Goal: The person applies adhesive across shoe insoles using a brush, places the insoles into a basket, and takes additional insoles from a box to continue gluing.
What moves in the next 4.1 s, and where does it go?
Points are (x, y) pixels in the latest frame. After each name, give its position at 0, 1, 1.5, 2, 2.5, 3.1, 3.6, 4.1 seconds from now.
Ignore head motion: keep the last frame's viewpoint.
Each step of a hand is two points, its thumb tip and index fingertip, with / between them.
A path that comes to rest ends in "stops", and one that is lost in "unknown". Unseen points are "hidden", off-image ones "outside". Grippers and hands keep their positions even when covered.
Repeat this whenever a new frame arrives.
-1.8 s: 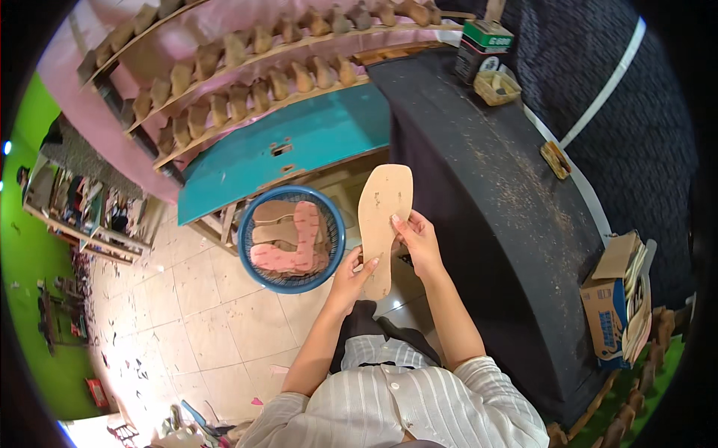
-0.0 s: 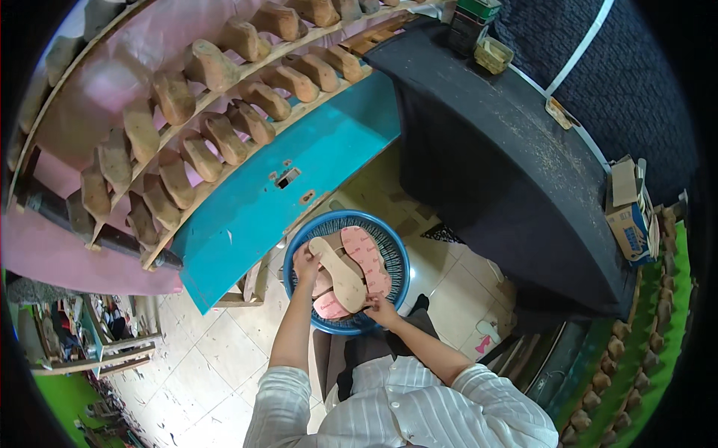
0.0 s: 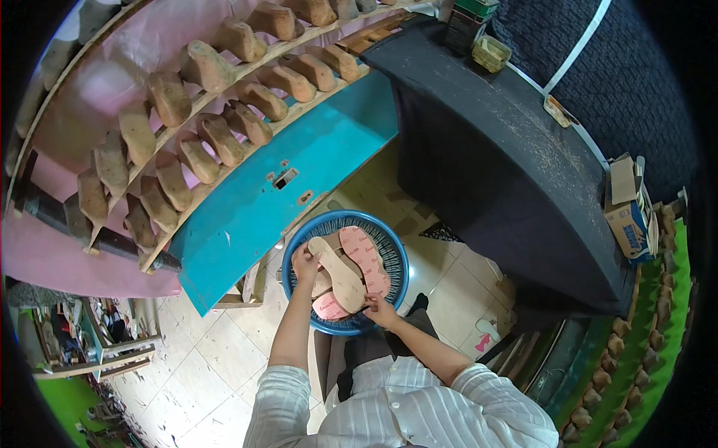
pink insole with red print: hidden hidden (657, 237) (657, 237) (657, 237) (656, 237) (659, 221) (581, 170)
left hand: (318, 254)/(307, 243) (318, 253)/(313, 252) (474, 245)/(470, 243) (577, 251)/(575, 250) (618, 225)/(619, 222) (615, 224)/(616, 221) (603, 238)/(602, 233) (570, 159)/(575, 157)
right hand: (362, 310)/(368, 295) (386, 286)/(387, 280) (521, 287)/(524, 284) (597, 289)/(600, 289) (650, 252)/(656, 250) (649, 245)/(656, 248) (647, 251)/(658, 244) (578, 219)/(589, 197)

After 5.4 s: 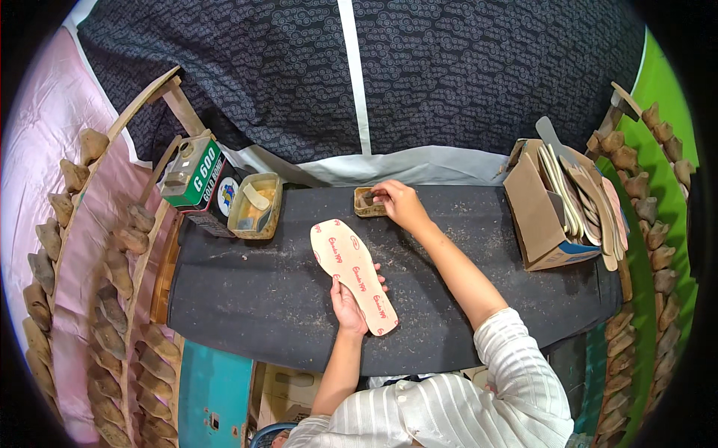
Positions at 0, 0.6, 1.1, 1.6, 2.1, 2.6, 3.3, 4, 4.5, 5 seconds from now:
pink insole with red print: (355, 273) (364, 276) (368, 281) (363, 280) (369, 279) (369, 277) (373, 279) (370, 279) (371, 279) (365, 277)
glue brush with red handle: (372, 200) (377, 245) (364, 266) (361, 278) (374, 254) (369, 281) (394, 249) (376, 257) stops
left hand: (332, 279)/(360, 258) (342, 282)/(373, 266) (348, 282)/(369, 264) (347, 283)/(368, 264) (348, 283)/(372, 268) (347, 282)/(372, 267) (353, 285)/(380, 271) (347, 282)/(369, 268) (354, 286)/(370, 266) (347, 285)/(367, 266)
right hand: (382, 199)/(374, 194) (384, 263)/(383, 250) (369, 284)/(366, 270) (375, 291)/(369, 278) (383, 282)/(377, 268) (387, 294)/(377, 286) (399, 280)/(396, 264) (388, 275)/(380, 263) (385, 278)/(384, 266) (389, 278)/(384, 269)

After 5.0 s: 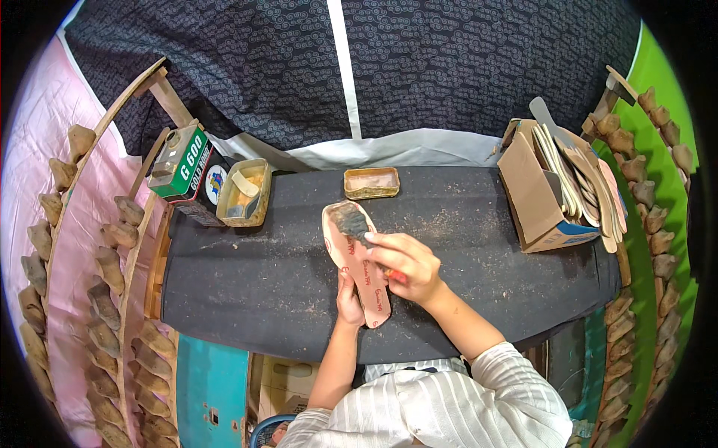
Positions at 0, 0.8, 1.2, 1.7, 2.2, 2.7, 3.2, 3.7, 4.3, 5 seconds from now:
pink insole with red print: (358, 261) (357, 261) (358, 261) (361, 262) (361, 260) (357, 262) (355, 261) (338, 260) (321, 257) (316, 262)
glue brush with red handle: (368, 243) (366, 242) (361, 240) (360, 243) (363, 265) (362, 258) (361, 254) (363, 292) (360, 297) (381, 318)
left hand: (339, 270)/(360, 250) (336, 269)/(357, 250) (340, 268)/(353, 247) (347, 268)/(356, 245) (341, 265)/(360, 250) (339, 265)/(357, 248) (335, 268)/(357, 249) (321, 266)/(347, 244) (306, 271)/(335, 242) (296, 276)/(323, 245)
right hand: (382, 260)/(376, 250) (372, 270)/(369, 254) (366, 272)/(362, 255) (373, 268)/(362, 253) (375, 281)/(366, 268) (376, 271)/(364, 258) (376, 275)/(361, 263) (380, 303)/(362, 295) (381, 318)/(367, 312) (393, 330)/(380, 325)

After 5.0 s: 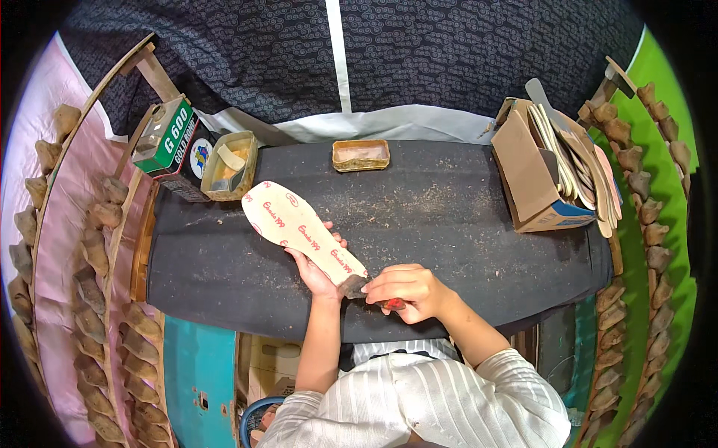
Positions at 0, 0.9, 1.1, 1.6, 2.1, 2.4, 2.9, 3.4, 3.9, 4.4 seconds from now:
pink insole with red print: (303, 235) (303, 234) (302, 236) (295, 238) (314, 228) (329, 228) (332, 229) (340, 230) (335, 228) (332, 229)
glue brush with red handle: (370, 293) (366, 292) (373, 290) (368, 298) (382, 279) (382, 261) (376, 256) (385, 227) (387, 229) (410, 191)
left hand: (282, 249)/(310, 218) (281, 248)/(310, 219) (280, 250)/(309, 220) (272, 253)/(299, 220) (289, 244)/(327, 217) (301, 244)/(346, 217) (307, 238)/(347, 215) (318, 240)/(366, 235) (312, 239)/(359, 232) (311, 238)/(354, 225)
right hand: (383, 306)/(370, 300) (381, 304)/(369, 298) (391, 296)/(377, 294) (383, 305)/(372, 303) (400, 283)/(386, 282) (397, 272)/(384, 263) (392, 268)/(377, 258) (394, 243)/(387, 229) (406, 240)/(391, 230) (422, 204)/(418, 194)

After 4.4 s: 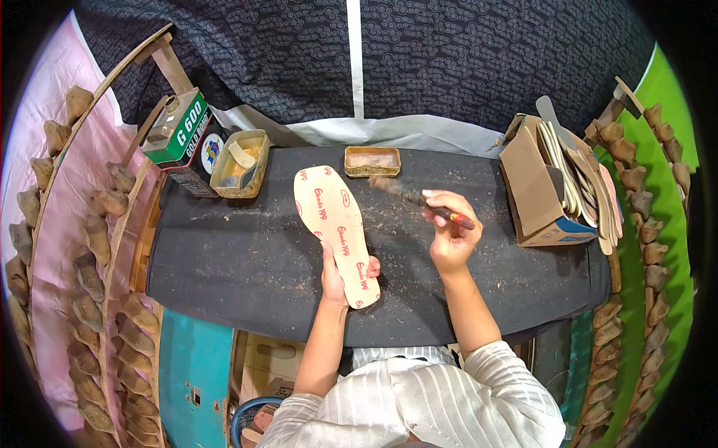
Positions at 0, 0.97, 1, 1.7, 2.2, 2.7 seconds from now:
pink insole with red print: (339, 233) (361, 239) (360, 239) (365, 238) (357, 234) (365, 237)
glue brush with red handle: (421, 200) (365, 219) (361, 226) (376, 205) (357, 259) (388, 214)
left hand: (318, 241)/(361, 231) (339, 243)/(369, 234) (336, 240)/(365, 231) (346, 245)/(376, 235) (337, 244)/(363, 230) (345, 247)/(373, 232)
right hand: (431, 214)/(428, 203) (383, 229)/(374, 217) (377, 239)/(367, 228) (383, 227)/(375, 215) (378, 268)/(364, 257) (385, 247)/(384, 229)

